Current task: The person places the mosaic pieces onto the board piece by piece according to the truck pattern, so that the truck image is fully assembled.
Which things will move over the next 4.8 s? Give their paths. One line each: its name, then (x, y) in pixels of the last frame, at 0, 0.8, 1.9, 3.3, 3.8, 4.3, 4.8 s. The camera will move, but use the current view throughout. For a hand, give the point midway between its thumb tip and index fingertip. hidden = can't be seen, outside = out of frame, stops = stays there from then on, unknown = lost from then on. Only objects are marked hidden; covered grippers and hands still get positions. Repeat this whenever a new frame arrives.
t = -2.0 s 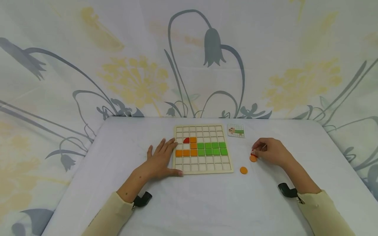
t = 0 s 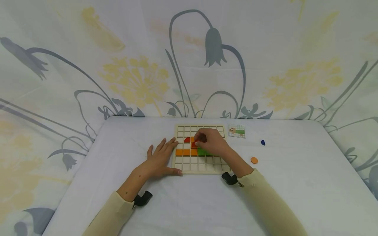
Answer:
red mosaic tile: (194, 144) (179, 146) stops
blue semicircle mosaic piece: (263, 142) (263, 142) (263, 142) (253, 142) (228, 141) (202, 142) (187, 144)
right hand: (196, 142) (183, 143) (230, 140) (255, 140) (231, 140) (204, 141) (190, 143)

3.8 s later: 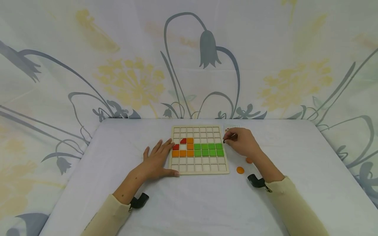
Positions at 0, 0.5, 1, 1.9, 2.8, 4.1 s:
blue semicircle mosaic piece: (224, 142) (198, 142) (183, 145) stops
right hand: (226, 140) (200, 142) (186, 144) (183, 146) (197, 144) (249, 158)

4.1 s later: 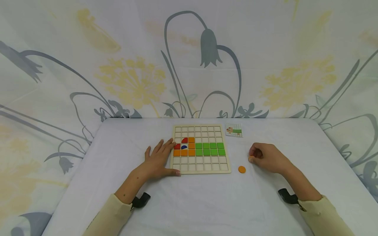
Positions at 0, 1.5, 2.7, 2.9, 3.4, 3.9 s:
orange round mosaic piece: (251, 159) (216, 159) (215, 159) (215, 159) hidden hidden
orange round mosaic piece: (242, 169) (242, 169) (233, 169) (220, 164) (192, 158) (184, 159)
right hand: (250, 158) (219, 157) (233, 166) (221, 163) (194, 156) (187, 156)

